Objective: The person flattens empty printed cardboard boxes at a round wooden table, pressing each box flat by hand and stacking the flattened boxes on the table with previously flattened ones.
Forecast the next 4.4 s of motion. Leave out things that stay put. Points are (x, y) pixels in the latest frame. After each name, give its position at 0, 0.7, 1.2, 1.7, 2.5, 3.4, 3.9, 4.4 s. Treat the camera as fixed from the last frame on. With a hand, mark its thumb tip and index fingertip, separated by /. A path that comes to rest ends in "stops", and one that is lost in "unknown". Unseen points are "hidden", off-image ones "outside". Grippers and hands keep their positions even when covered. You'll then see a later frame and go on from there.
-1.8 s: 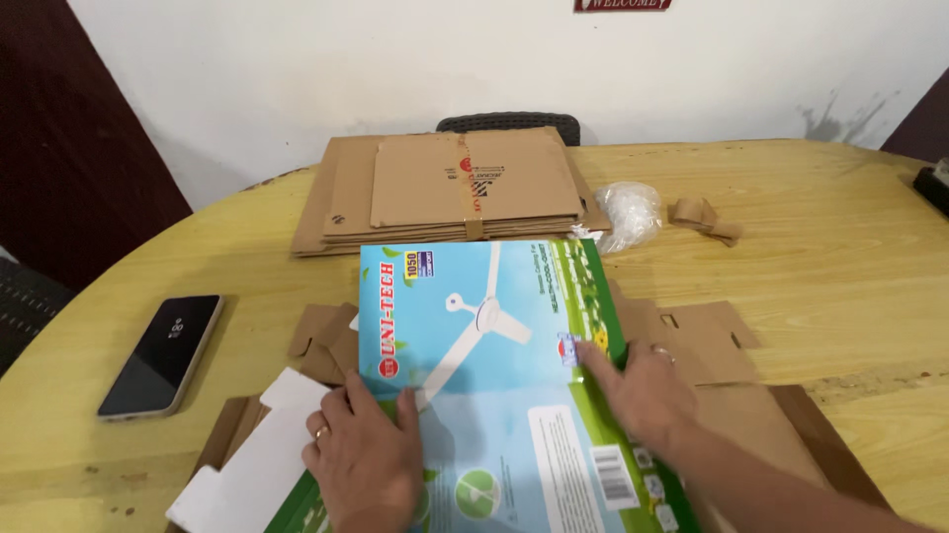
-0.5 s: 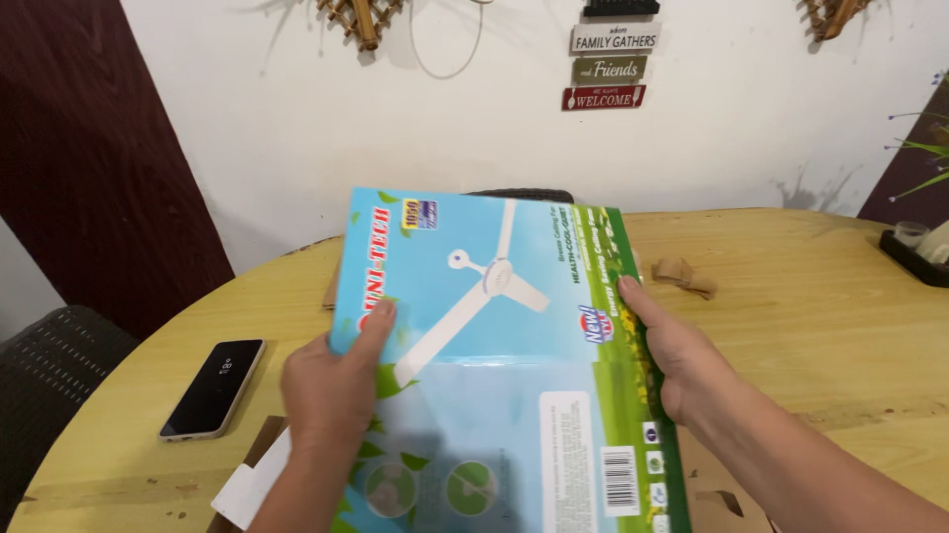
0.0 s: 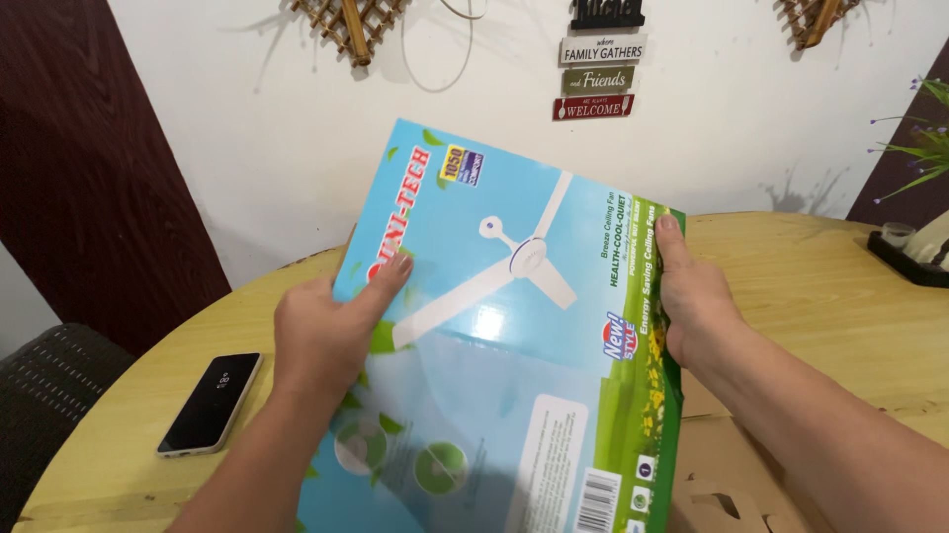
blue-green Uni-Tech 1050 ceiling fan box: (486, 349) (511, 230) (514, 232) (499, 213) (494, 253) (385, 226) (448, 237) (430, 220)
blue-green Uni-Tech 988 fan box with white flaps: (493, 472) (493, 472) (493, 472) (493, 472) (493, 472) (493, 481) (498, 427) (498, 427)
left hand: (405, 269)/(380, 315) (420, 324)/(430, 325) (432, 337)/(445, 338) (327, 296)/(359, 335) (467, 343)/(472, 338) (377, 317)/(370, 311) (416, 325)/(418, 323) (354, 292)/(393, 301)
right hand: (669, 220)/(633, 256) (663, 241)/(640, 251) (636, 268)/(621, 277) (589, 275)/(582, 275) (680, 286)/(653, 313) outside (646, 303)/(594, 318) (577, 335)/(551, 322)

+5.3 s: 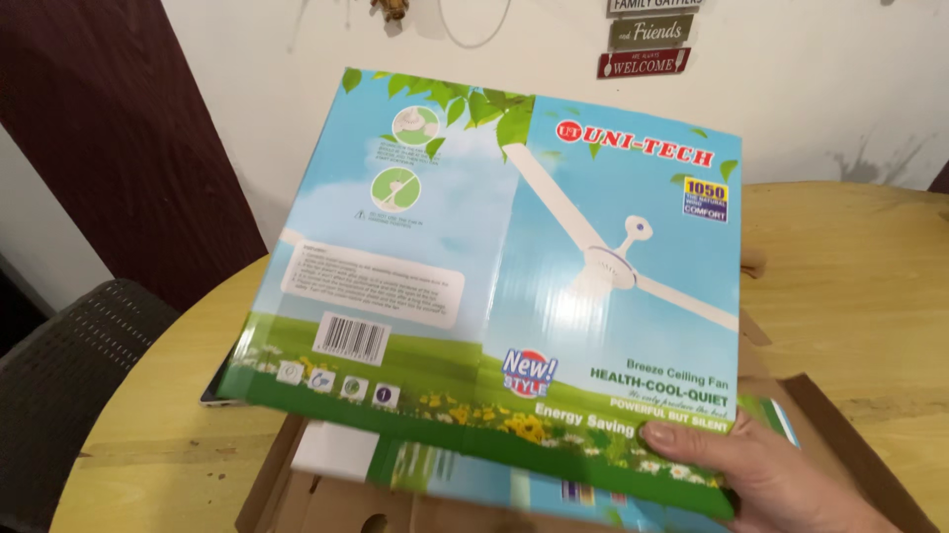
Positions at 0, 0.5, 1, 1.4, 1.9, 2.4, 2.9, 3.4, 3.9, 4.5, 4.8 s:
blue-green Uni-Tech 1050 ceiling fan box: (492, 281) (448, 243) (421, 209) (486, 237) (513, 265) (490, 240) (460, 264) (459, 283) (491, 317) (485, 275) (507, 235)
blue-green Uni-Tech 988 fan box with white flaps: (541, 486) (538, 410) stops
left hand: (540, 439)/(548, 434) (436, 361)/(442, 362) (449, 355)/(453, 355) (372, 334)/(423, 346) (371, 319)/(414, 338) (340, 289)/(388, 316) (319, 313)/(363, 334) (324, 312)/(353, 333) (399, 324)/(373, 358) (392, 276)/(349, 295) (367, 288)/(274, 277)
right hand: (657, 431)/(644, 399) (580, 372)/(561, 349) (545, 403)/(543, 407) (536, 479)/(529, 434) (564, 443)/(563, 423) (637, 359)/(616, 378) (644, 338)/(624, 324) (687, 345)/(661, 353) (611, 363)/(628, 348) (600, 332)/(615, 296) (603, 296)/(615, 276)

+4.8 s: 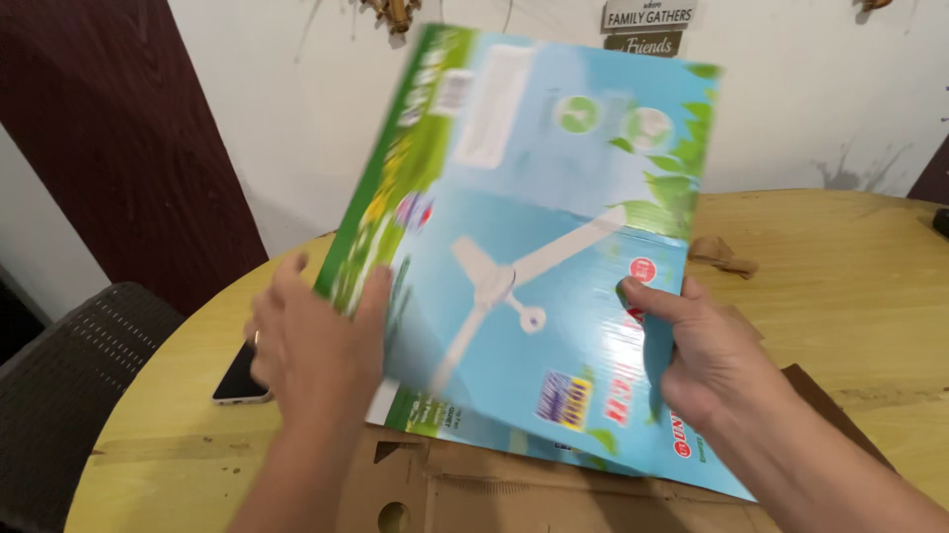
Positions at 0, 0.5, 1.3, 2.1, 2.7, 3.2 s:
blue-green Uni-Tech 1050 ceiling fan box: (531, 222) (565, 249) (528, 252) (473, 273) (481, 277) (492, 255)
left hand: (389, 273)/(294, 260) (433, 303)/(443, 314) (291, 231)/(374, 253) (448, 296)/(453, 293) (415, 296)/(416, 294) (399, 301)/(417, 308)
right hand: (625, 284)/(633, 267) (592, 250)/(580, 261) (655, 251)/(631, 262) (690, 237)/(594, 273) (654, 307)/(625, 297) (592, 351)/(565, 336)

